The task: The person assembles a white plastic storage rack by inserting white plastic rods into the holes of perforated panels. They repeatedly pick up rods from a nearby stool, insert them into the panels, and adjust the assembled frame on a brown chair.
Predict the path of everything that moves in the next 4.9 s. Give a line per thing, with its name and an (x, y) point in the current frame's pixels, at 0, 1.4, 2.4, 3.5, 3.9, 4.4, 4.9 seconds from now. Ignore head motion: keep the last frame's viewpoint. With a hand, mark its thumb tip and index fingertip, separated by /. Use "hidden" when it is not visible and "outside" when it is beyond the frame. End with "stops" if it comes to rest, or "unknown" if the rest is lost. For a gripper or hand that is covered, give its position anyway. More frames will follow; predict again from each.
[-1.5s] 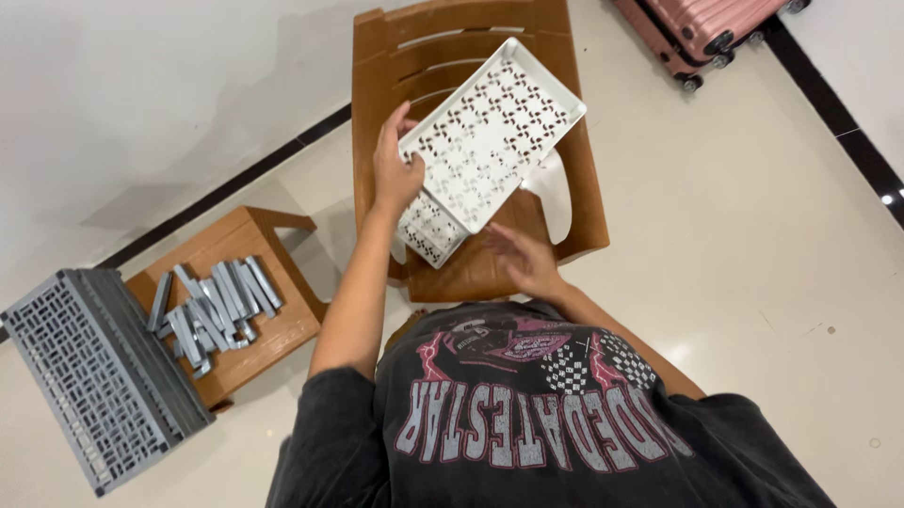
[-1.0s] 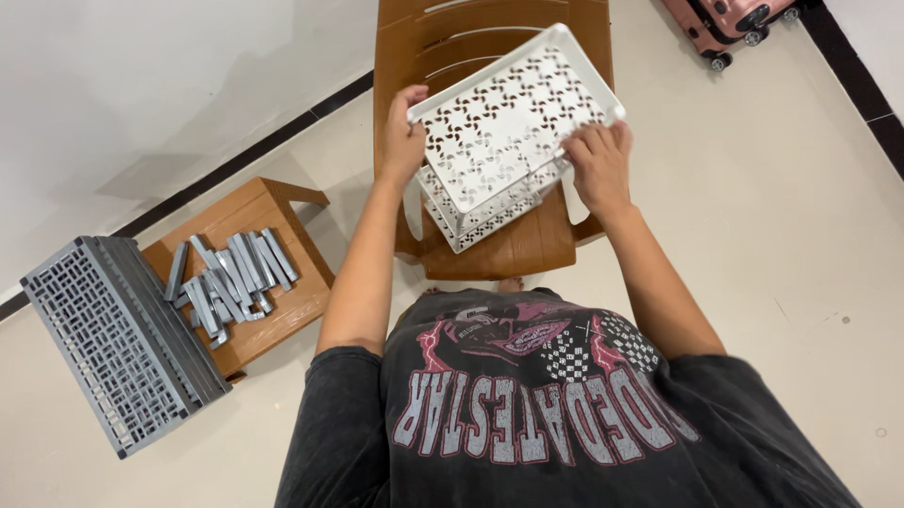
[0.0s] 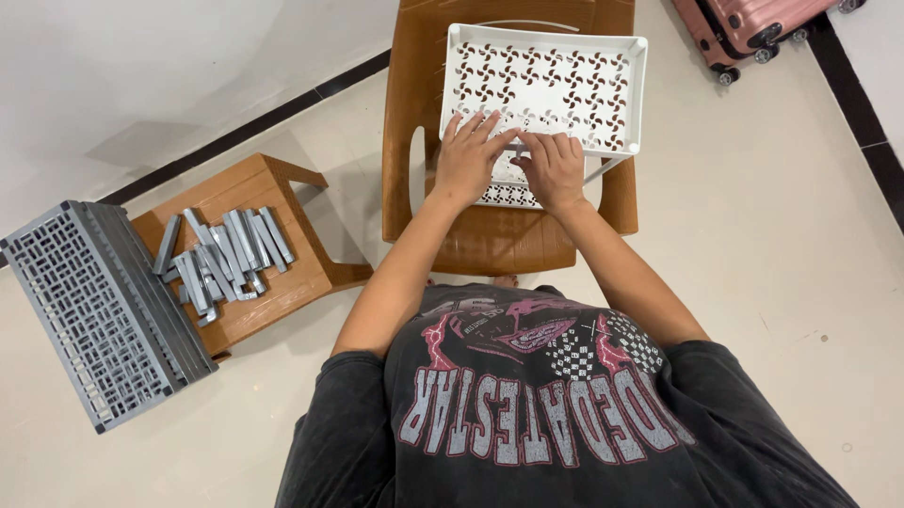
white perforated plastic tray: (544, 93) (541, 86) (523, 131) stops
small white plastic caps: hidden hidden (375, 271) (249, 276) (247, 284) (247, 284) hidden
left hand: (496, 149)/(515, 127) (502, 150)/(518, 125) (352, 265)/(357, 257) (199, 368)/(212, 349) (203, 349)/(215, 328) (242, 306)/(258, 283) (369, 254)/(391, 236)
right hand: (516, 158)/(523, 133) (555, 135)/(565, 108) (338, 255)/(320, 249) (211, 255)/(219, 268) (226, 257)/(227, 268) (327, 250)/(307, 257) (459, 228)/(448, 218)

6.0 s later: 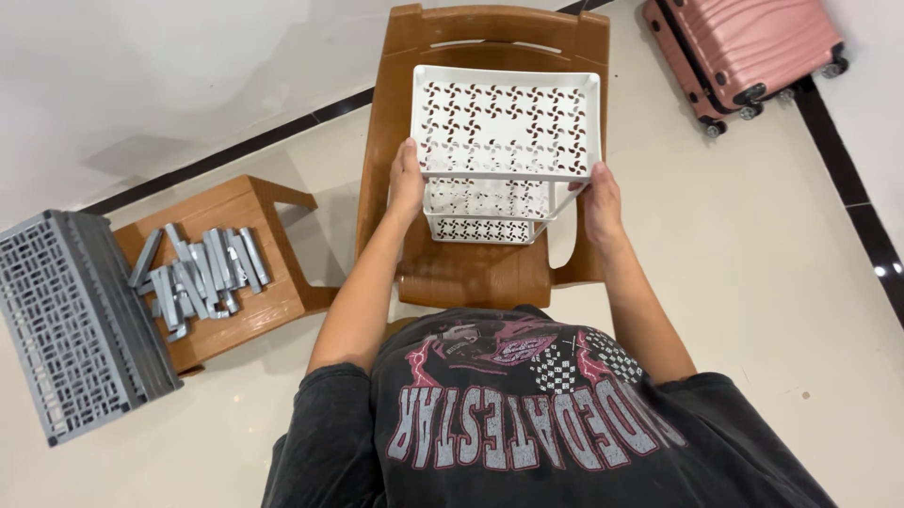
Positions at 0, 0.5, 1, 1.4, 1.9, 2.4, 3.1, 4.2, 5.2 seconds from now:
white perforated plastic tray: (506, 124) (509, 120) (495, 138) (510, 142) (533, 182) (538, 183) (528, 166) (511, 159) (503, 141)
white plastic rack frame with rods: (487, 206) (494, 205) (482, 214) (494, 221) (495, 249) (486, 252) (500, 233) (493, 230) (505, 221)
left hand: (408, 141)/(425, 142) (413, 168)/(426, 162) (409, 179)/(431, 195) (441, 194)/(443, 180) (423, 195)/(441, 186) (449, 207)/(445, 192) (431, 198)/(449, 200) (413, 134)/(417, 115) (498, 198)/(503, 175)
right hand: (601, 165)/(579, 168) (613, 158)/(588, 166) (557, 171)/(564, 153) (420, 209)/(421, 200) (435, 222)/(430, 210) (437, 227)/(440, 216) (536, 189)/(541, 155) (597, 194)/(599, 178) (574, 200)/(568, 196)

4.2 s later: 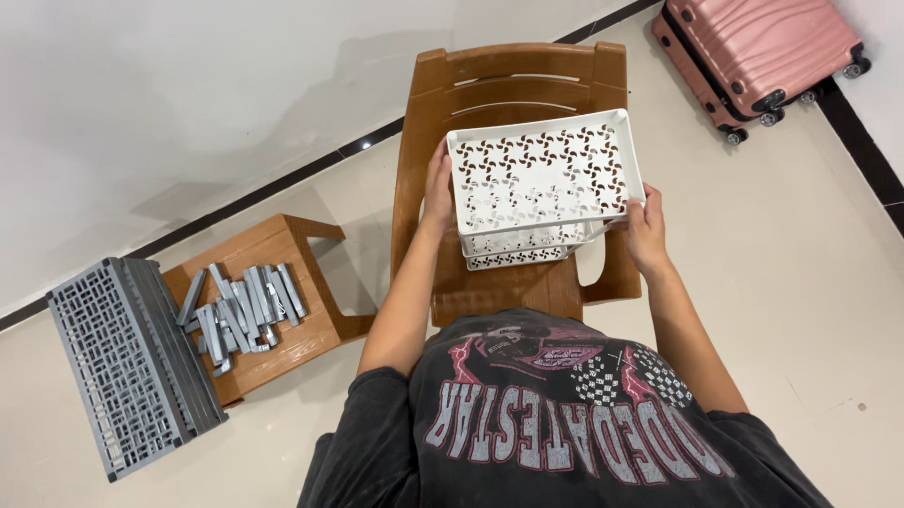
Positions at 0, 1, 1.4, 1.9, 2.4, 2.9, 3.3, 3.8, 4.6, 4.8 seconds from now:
white perforated plastic tray: (544, 172) (533, 156) (535, 153) (541, 157) (538, 165) (530, 167) (534, 164) (545, 166) stops
white plastic rack frame with rods: (525, 244) (549, 231) (551, 231) (553, 234) (535, 248) (524, 268) (538, 274) (543, 273) stops
left hand: (447, 156)/(448, 138) (534, 211)/(539, 189) (531, 212)/(540, 185) (526, 209)/(540, 198) (506, 209)/(520, 197) (476, 180)/(493, 143) (562, 254)/(564, 223) (551, 252)/(569, 235) stops
right hand: (633, 200)/(632, 184) (610, 208)/(602, 204) (607, 206)/(603, 199) (644, 186)/(633, 180) (617, 170)/(618, 157) (597, 242)/(591, 228) (591, 239)/(583, 237) (591, 242)/(583, 242) stops

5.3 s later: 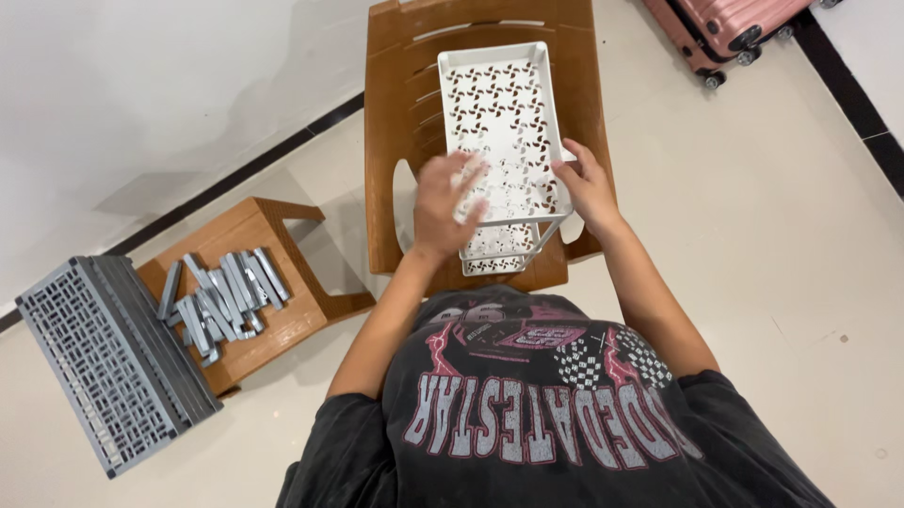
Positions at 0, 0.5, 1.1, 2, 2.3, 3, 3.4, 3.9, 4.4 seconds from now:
white perforated plastic tray: (503, 134) (505, 127) (500, 131) (520, 134) (527, 128) (524, 137) (517, 137) (580, 72) (511, 83)
white plastic rack frame with rods: (499, 244) (499, 239) (495, 240) (513, 218) (531, 216) (505, 221) (500, 225) (518, 204) (489, 187)
left hand: (482, 198)/(482, 165) (450, 212)/(469, 215) (419, 164)/(439, 156) (426, 186)/(434, 179) (458, 205)/(462, 197) (411, 159)/(418, 145) (424, 147)/(438, 162) (419, 154)/(428, 137) (427, 180)/(405, 149)
right hand: (558, 163)/(564, 141) (560, 163)/(559, 143) (552, 172)/(553, 150) (506, 105)/(504, 85) (462, 209)/(455, 195) (473, 223)/(470, 216) (492, 221)/(484, 216) (568, 160)/(564, 154) (500, 204)/(483, 202)

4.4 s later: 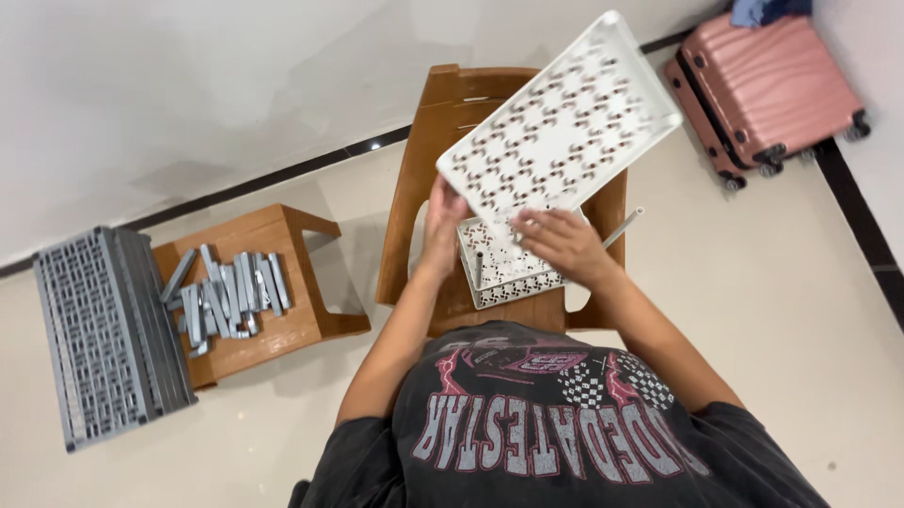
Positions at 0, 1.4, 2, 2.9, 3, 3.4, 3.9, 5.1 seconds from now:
white perforated plastic tray: (558, 130) (249, 295) (156, 348) (68, 347) (78, 344) (77, 326) stops
left hand: (464, 201)/(448, 169) (246, 392)/(227, 376) (158, 425)/(172, 415) (74, 398)/(53, 421) (73, 395)/(56, 416) (152, 395)/(111, 384) (143, 380)/(112, 375) (383, 302)/(386, 287)
right hand: (530, 236)/(514, 232) (283, 376)/(288, 337) (202, 375)/(207, 357) (145, 332)/(148, 320) (164, 326)/(166, 315) (168, 340)/(169, 328) (187, 344)/(196, 328) (472, 295)/(472, 284)

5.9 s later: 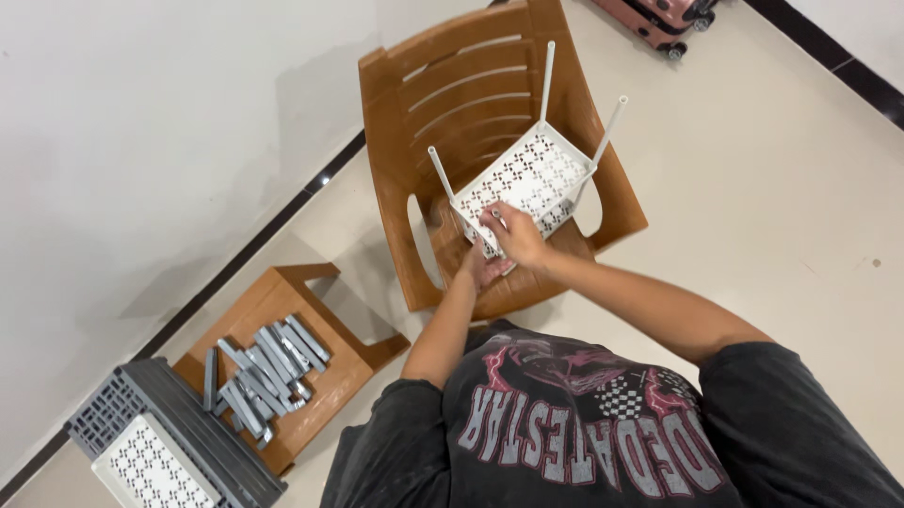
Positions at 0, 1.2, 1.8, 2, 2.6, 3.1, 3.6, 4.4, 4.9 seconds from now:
left hand: (480, 227)/(497, 232) (487, 225)/(486, 215) (468, 228)/(475, 227) (470, 223)/(474, 221) (487, 232)/(487, 226) (489, 227)/(490, 224) (489, 225)/(487, 217) (472, 235)/(476, 231) (476, 240)/(481, 232)
right hand: (485, 221)/(485, 217) (461, 234)/(478, 231) (443, 226)/(470, 221) (455, 224)/(468, 221) (467, 240)/(483, 237) (461, 229)/(482, 232) (463, 237)/(478, 234) (449, 224)/(473, 210) (441, 225)/(461, 234)

